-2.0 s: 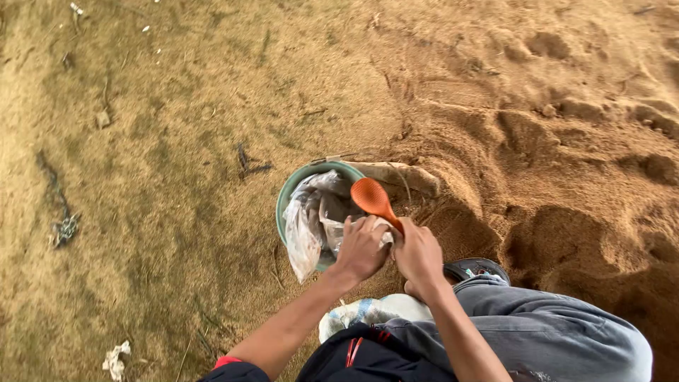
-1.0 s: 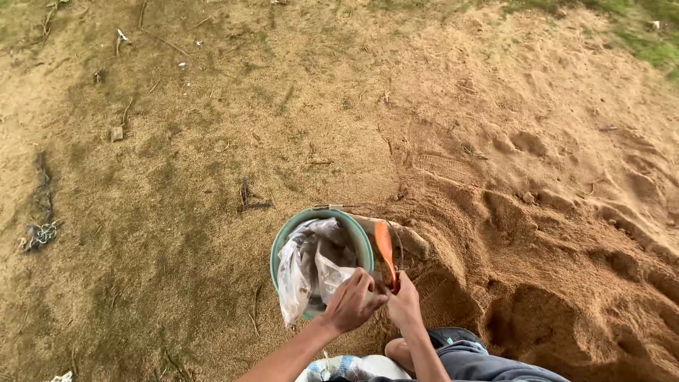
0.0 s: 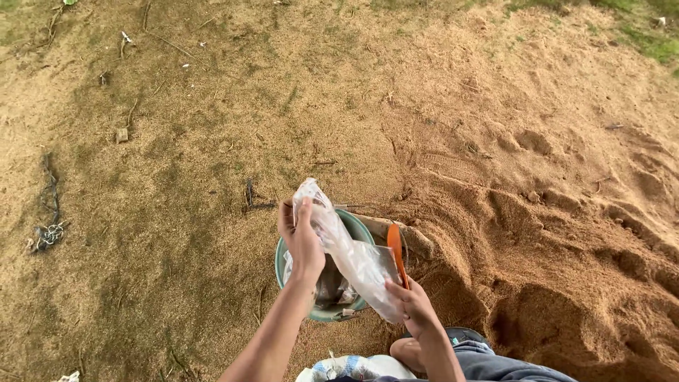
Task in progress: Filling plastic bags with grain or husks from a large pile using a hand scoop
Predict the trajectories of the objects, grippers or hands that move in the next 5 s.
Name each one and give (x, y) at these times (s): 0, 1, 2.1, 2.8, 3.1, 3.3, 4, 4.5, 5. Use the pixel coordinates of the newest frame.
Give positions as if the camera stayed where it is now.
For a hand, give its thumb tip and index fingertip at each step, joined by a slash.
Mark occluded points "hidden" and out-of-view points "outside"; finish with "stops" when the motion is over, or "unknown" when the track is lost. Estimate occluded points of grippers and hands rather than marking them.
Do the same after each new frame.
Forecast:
orange plastic scoop: (397, 253) (447, 248) outside outside outside outside outside (544, 378) (520, 369)
clear plastic bag: (348, 250) (397, 275) (607, 305) outside outside outside (622, 330) (588, 319) (580, 329)
left hand: (307, 202)/(307, 209) (399, 284)/(392, 261) (556, 283)/(574, 303) outside outside outside (606, 326)/(635, 320) (585, 319)/(601, 313) (578, 327)/(590, 318)
right hand: (385, 285)/(385, 280) (422, 273)/(433, 290) (642, 355)/(663, 367) outside outside outside outside outside (521, 371)/(510, 375)

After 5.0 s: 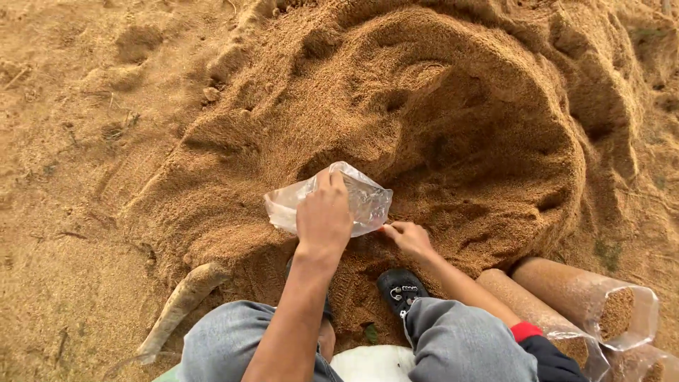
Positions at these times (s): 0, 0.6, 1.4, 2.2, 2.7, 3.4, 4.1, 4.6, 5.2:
orange plastic scoop: (379, 225) (415, 197) (429, 208) (464, 172) (411, 167) (394, 214) (405, 216) (395, 180) (418, 169)
clear plastic bag: (339, 202) (339, 215) (376, 193) (373, 200) (377, 192) (358, 185) (364, 184) (384, 195) (362, 181)
left hand: (336, 205)/(334, 179) (349, 211)/(349, 187) (347, 204)/(353, 172) (345, 207)/(357, 177) (352, 205)/(351, 166) (342, 202)/(336, 161) (343, 200)/(345, 163) (355, 203)/(361, 163) (332, 198)/(332, 160)
right hand: (380, 229)/(381, 235) (441, 198)/(445, 212) (443, 220)/(436, 221) (492, 167)/(490, 183) (440, 184)/(436, 177) (406, 226)/(401, 226) (420, 218)/(432, 232) (440, 188)/(417, 177) (425, 202)/(420, 192)

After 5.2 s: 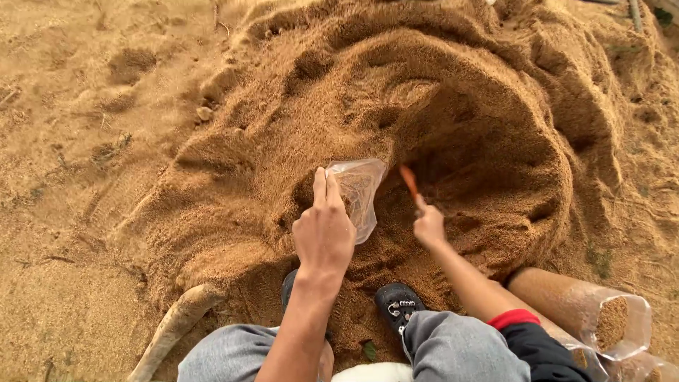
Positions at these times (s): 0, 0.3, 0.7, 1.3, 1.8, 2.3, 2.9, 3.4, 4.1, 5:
orange plastic scoop: (411, 183) (393, 203) (374, 238) (447, 188) (469, 229) (439, 297) (380, 274) (351, 285) (389, 253) (361, 258)
clear plastic bag: (358, 197) (359, 195) (363, 197) (377, 203) (420, 245) (388, 292) (327, 246) (309, 258) (324, 259) (321, 256)
left hand: (328, 215)/(327, 177) (329, 215)/(330, 173) (332, 216)/(337, 176) (345, 216)/(354, 179) (385, 253)/(403, 206) (356, 304)/(366, 251) (293, 267)/(309, 244) (274, 279)/(284, 249) (282, 270)/(302, 242) (280, 276)/(298, 240)
right hand: (419, 215)/(414, 206) (409, 227)/(402, 218) (382, 245)/(378, 244) (471, 194)/(472, 210) (522, 253)/(499, 231) (494, 344)/(475, 329) (391, 310)/(389, 303) (359, 308)/(354, 303) (408, 279)/(396, 291) (379, 299)/(373, 274)

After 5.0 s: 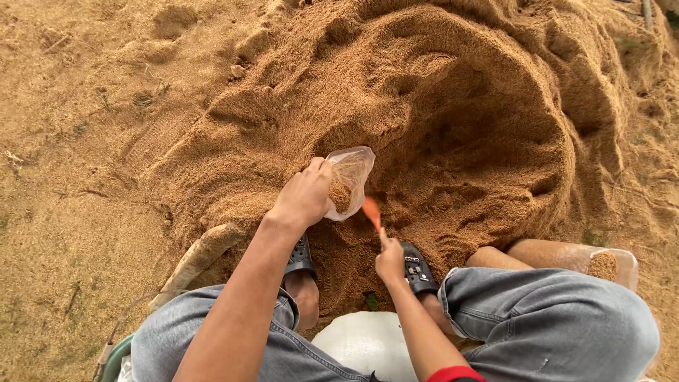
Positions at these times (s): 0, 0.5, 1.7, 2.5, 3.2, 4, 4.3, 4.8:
orange plastic scoop: (373, 215) (353, 242) (417, 164) (353, 243) (408, 183) (411, 169) (422, 181) (378, 197)
clear plastic bag: (346, 184) (346, 184) (349, 182) (346, 182) (350, 184) (350, 177) (349, 172) (355, 170)
left hand: (309, 195)/(326, 169) (312, 195)/(325, 176) (317, 187)/(326, 161) (309, 187)/(322, 162) (313, 188)/(330, 163) (320, 193)/(328, 161) (319, 191)/(328, 163) (325, 188)/(331, 164)
right hand: (387, 253)/(383, 231) (362, 263)/(357, 259) (414, 209)/(420, 186) (361, 272)/(359, 263) (423, 197)/(418, 218) (421, 203)/(421, 192) (421, 206)/(423, 202) (384, 221)/(382, 210)

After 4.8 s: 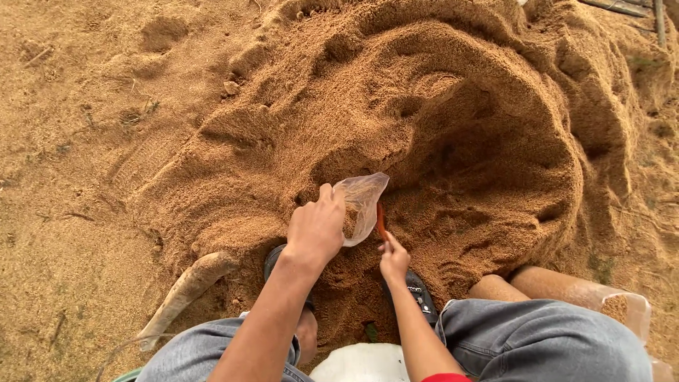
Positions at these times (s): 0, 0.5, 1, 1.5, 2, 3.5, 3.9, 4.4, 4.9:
orange plastic scoop: (381, 221) (369, 229) (407, 194) (385, 210) (442, 215) (442, 218) (398, 234) (474, 229) (471, 242)
clear plastic bag: (360, 207) (355, 209) (357, 213) (362, 217) (361, 213) (369, 219) (380, 244) (370, 245) (372, 254)
left hand: (327, 226)/(334, 199) (323, 229)/(328, 203) (323, 222)/(333, 199) (331, 221)/(338, 193) (331, 223)/(337, 194) (345, 230)/(354, 199) (355, 247)/(360, 202) (338, 260)/(347, 214) (345, 272)/(353, 241)
right hand: (387, 247)/(385, 234) (380, 243)/(376, 241) (424, 216)/(418, 226) (411, 233)/(408, 225) (451, 243)/(448, 237) (464, 239)/(464, 238) (428, 263)/(420, 252) (447, 278)/(456, 274) (442, 308)/(460, 307)

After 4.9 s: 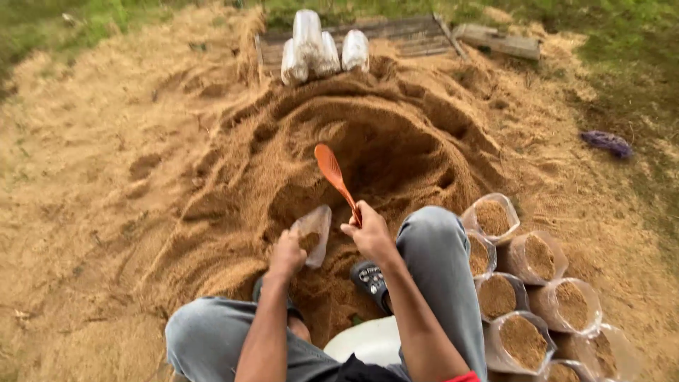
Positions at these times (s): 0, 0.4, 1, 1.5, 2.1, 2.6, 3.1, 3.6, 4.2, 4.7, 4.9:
orange plastic scoop: (336, 180) (340, 178) (332, 192) (303, 219) (343, 177) (371, 116) (341, 152) (362, 148) (352, 175) (352, 169) (353, 164)
clear plastic bag: (312, 236) (322, 257) (340, 228) (331, 247) (335, 228) (345, 190) (343, 184) (343, 193) (347, 209) (344, 201) (344, 200)
left hand: (296, 253)/(298, 233) (303, 256)/(310, 230) (326, 245)/(316, 226) (314, 268)/(304, 261) (339, 227)/(327, 219) (328, 182)/(333, 155) (325, 181)/(333, 172) (317, 196)/(321, 191) (326, 213)/(327, 206) (329, 216)/(329, 201) (327, 214)/(331, 195)
right hand: (342, 228)/(352, 223) (344, 225)/(353, 229) (337, 236)/(346, 233) (301, 258)/(315, 265) (347, 210)/(341, 218) (369, 152)/(389, 166) (360, 171)/(363, 179) (367, 178)/(371, 182) (369, 200)/(370, 202) (362, 191)/(373, 198) (359, 189)/(371, 195)

